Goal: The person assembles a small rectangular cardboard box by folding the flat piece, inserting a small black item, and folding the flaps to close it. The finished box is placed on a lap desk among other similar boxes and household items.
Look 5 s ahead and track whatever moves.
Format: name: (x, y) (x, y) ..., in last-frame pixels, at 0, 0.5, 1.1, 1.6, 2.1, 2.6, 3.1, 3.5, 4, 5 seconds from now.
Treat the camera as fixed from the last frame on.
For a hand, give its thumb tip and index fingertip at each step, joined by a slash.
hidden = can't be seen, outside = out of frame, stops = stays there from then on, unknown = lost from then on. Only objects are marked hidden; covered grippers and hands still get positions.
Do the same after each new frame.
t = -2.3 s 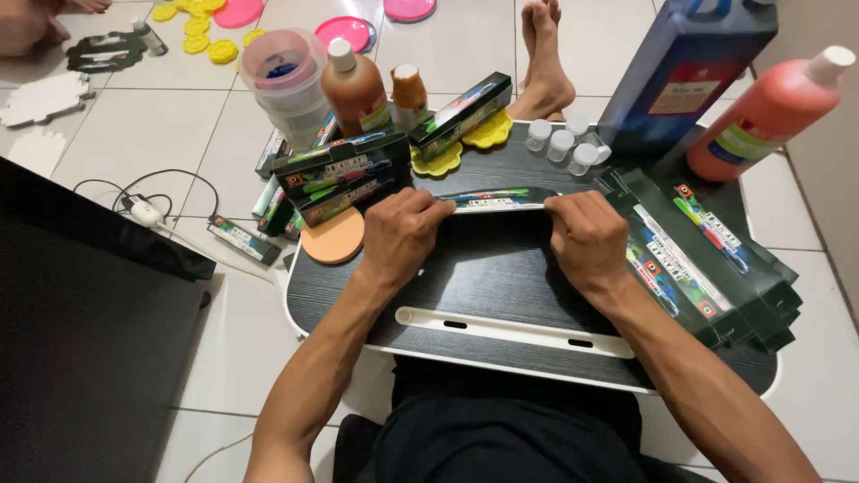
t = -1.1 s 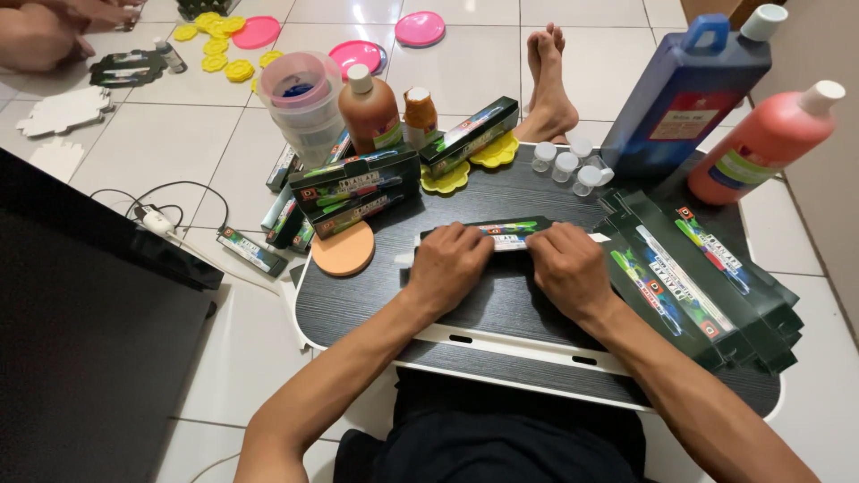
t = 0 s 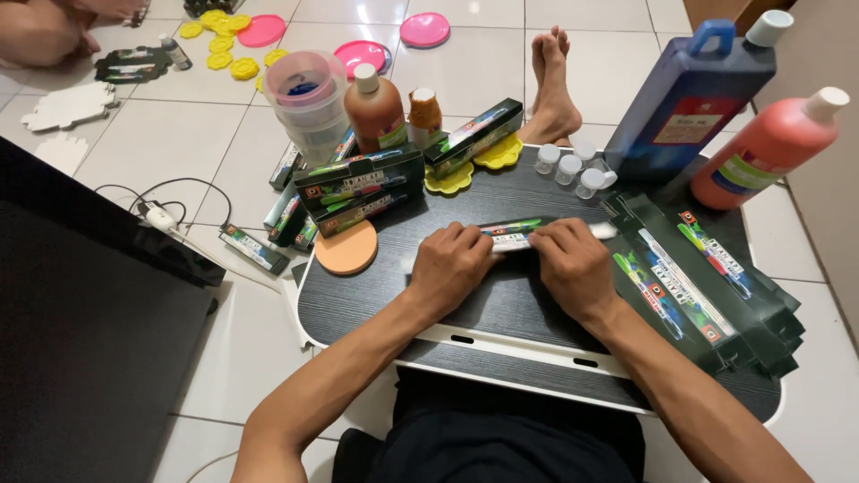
dark green printed cardboard box blank with white inside: (510, 237) (510, 241) (517, 220) (524, 228) (542, 233) (501, 247) (494, 241) (495, 242) (485, 232) (481, 233)
left hand: (495, 245)/(482, 251) (507, 215)/(497, 203) (482, 186)/(487, 183) (510, 217)/(509, 194) (494, 233)/(496, 231) (479, 265)/(474, 266) (492, 259)/(481, 257) (492, 247)/(487, 231) (505, 256)/(495, 257) (473, 290)/(440, 272)
right hand: (535, 232)/(532, 242) (548, 230)/(540, 231) (531, 242)/(546, 206) (518, 268)/(532, 208) (588, 236)/(556, 202) (535, 261)/(544, 220) (529, 248)/(521, 249) (527, 239)/(524, 245) (524, 264)/(515, 262) (547, 274)/(544, 267)

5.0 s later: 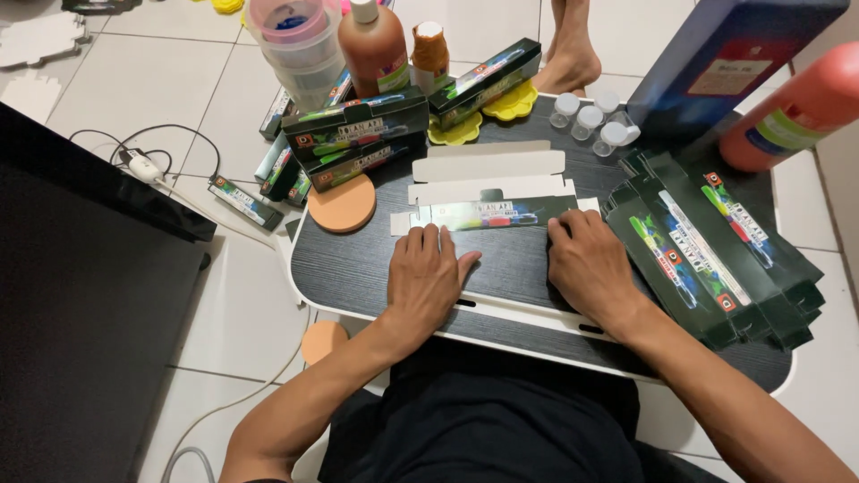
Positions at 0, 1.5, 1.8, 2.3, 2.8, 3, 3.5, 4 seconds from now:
dark green printed cardboard box blank with white inside: (489, 192) (498, 187) (495, 178) (499, 175) (503, 183) (504, 185) (504, 184) (559, 148)
left hand: (478, 254)/(442, 233) (502, 225)/(498, 191) (506, 219)/(500, 213) (510, 212)/(499, 211) (509, 199)/(510, 195) (530, 218)/(513, 207) (522, 223)/(520, 198) (562, 214)/(575, 197)
right hand: (558, 238)/(554, 231) (546, 220)/(548, 194) (550, 212)/(557, 207) (555, 210)/(561, 208) (559, 192)/(561, 190) (559, 192)/(563, 190) (556, 193)/(561, 192) (589, 184)/(601, 153)

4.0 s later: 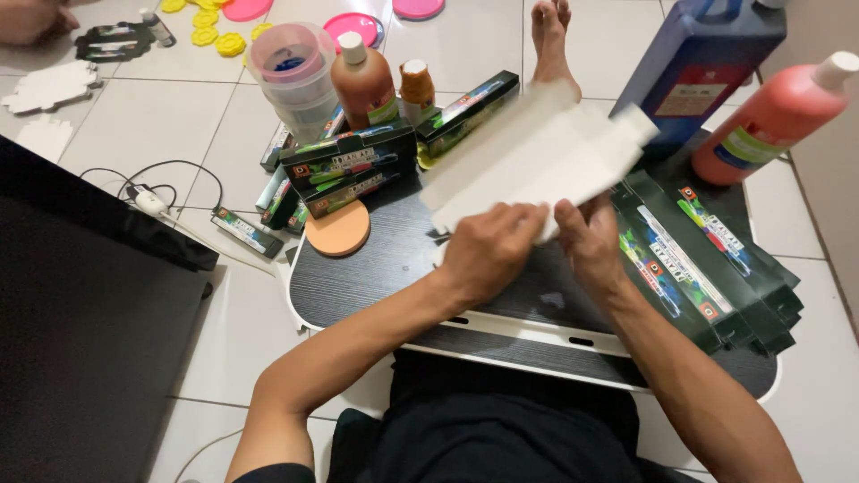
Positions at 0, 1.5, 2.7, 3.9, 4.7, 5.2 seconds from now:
dark green printed cardboard box blank with white inside: (530, 168) (536, 192) (543, 211) (529, 224) stops
left hand: (537, 228)/(548, 212) (510, 220)/(522, 177) (523, 207)/(555, 216) (473, 171)/(478, 153) (470, 177)/(472, 171) (466, 162)/(470, 163)
right hand: (561, 200)/(572, 170) (529, 207)/(526, 202) (555, 183)/(562, 182) (529, 220)/(550, 215) (537, 224)/(557, 220) (549, 206)/(549, 190)

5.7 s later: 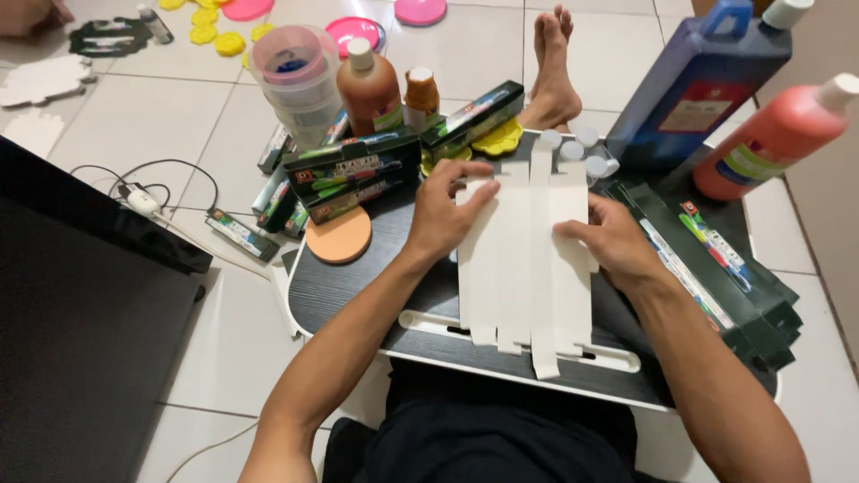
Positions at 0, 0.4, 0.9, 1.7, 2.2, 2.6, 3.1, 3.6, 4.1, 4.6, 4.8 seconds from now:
dark green printed cardboard box blank with white inside: (525, 255) (517, 278) (518, 290) (522, 292) (518, 290) (516, 286) (511, 282) (513, 285) (521, 277) stops
left hand: (496, 185)/(490, 167) (504, 208)/(505, 190) (500, 227)/(501, 201) (496, 207)/(503, 190) (509, 214)/(504, 196) (514, 233)/(517, 223) (530, 215)/(513, 215) (530, 210)/(520, 212) (541, 228)/(528, 204) (518, 181)/(517, 187) (522, 182)/(519, 183)
right hand: (549, 226)/(554, 213) (523, 213)/(541, 201) (527, 219)/(537, 211) (529, 221)/(532, 205) (531, 207)/(531, 197) (539, 199)/(538, 194) (535, 194)/(537, 188) (534, 202)/(543, 212) (545, 193)/(547, 195) (534, 202)/(536, 198) (539, 199)/(538, 196)

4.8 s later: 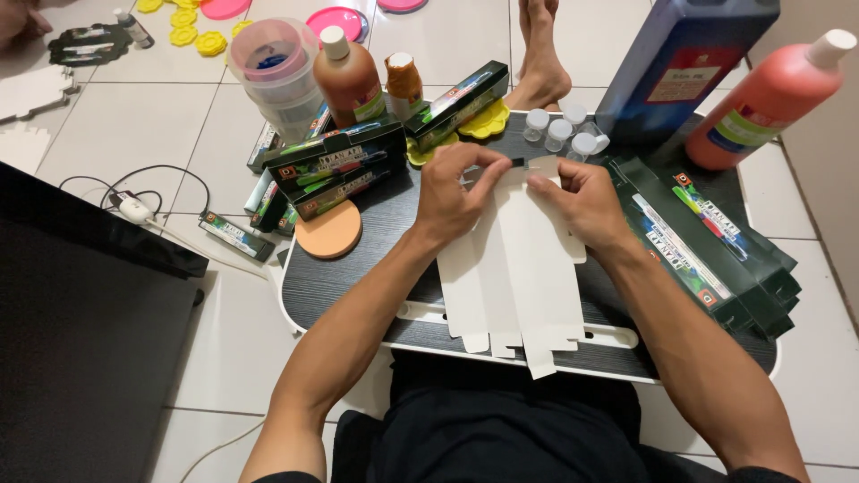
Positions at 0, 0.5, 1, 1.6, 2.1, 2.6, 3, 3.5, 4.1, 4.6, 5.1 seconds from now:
dark green printed cardboard box blank with white inside: (510, 262) (506, 244) (493, 249) (495, 252) (485, 258) (487, 264) (493, 257) (538, 141) (527, 239) (510, 241) (506, 244)
left hand: (508, 164)/(506, 164) (514, 176)/(470, 106) (499, 159)/(494, 163) (504, 155)/(496, 164) (511, 164)/(506, 165) (509, 167)/(504, 168) (524, 164)/(516, 137) (461, 138)/(428, 109) (479, 162)/(488, 146) (490, 160)/(487, 162) (485, 168)/(475, 169)
right hand: (529, 180)/(528, 178) (551, 172)/(549, 152) (539, 182)/(535, 163) (541, 173)/(534, 168) (525, 192)/(524, 196) (535, 199)/(525, 193) (526, 194)/(524, 183) (608, 136)/(628, 122) (578, 194)/(545, 183) (525, 206)/(520, 198) (521, 210)/(519, 204)

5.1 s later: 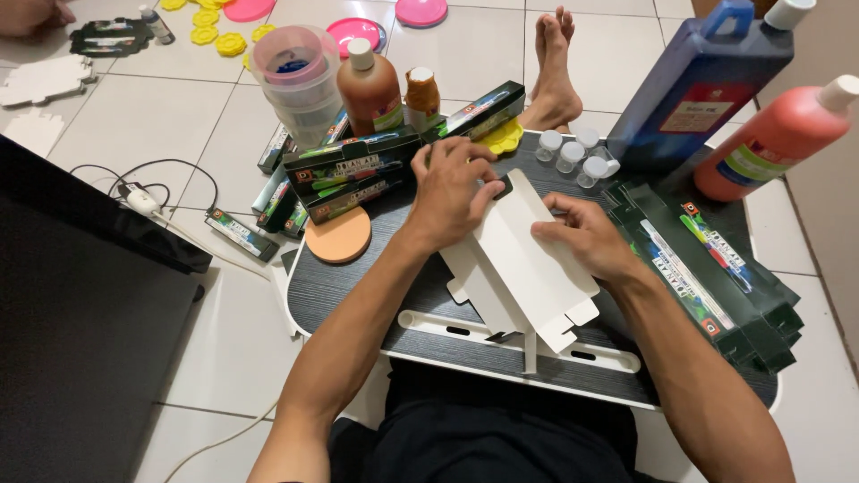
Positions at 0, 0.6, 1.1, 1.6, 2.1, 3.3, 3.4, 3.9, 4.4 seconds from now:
left hand: (501, 185)/(491, 186) (509, 177)/(495, 180) (506, 175)/(476, 114) (517, 208)/(507, 173) (501, 200)/(467, 136) (536, 201)/(518, 205) (528, 207)/(526, 194) (527, 204)/(519, 209) (536, 207)/(523, 210)
right hand: (533, 229)/(532, 223) (541, 226)/(541, 219) (550, 213)/(552, 205) (546, 211)/(549, 180) (560, 191)/(566, 185) (560, 193)/(558, 187) (558, 195)/(558, 189) (545, 206)/(556, 183) (542, 207)/(554, 185)

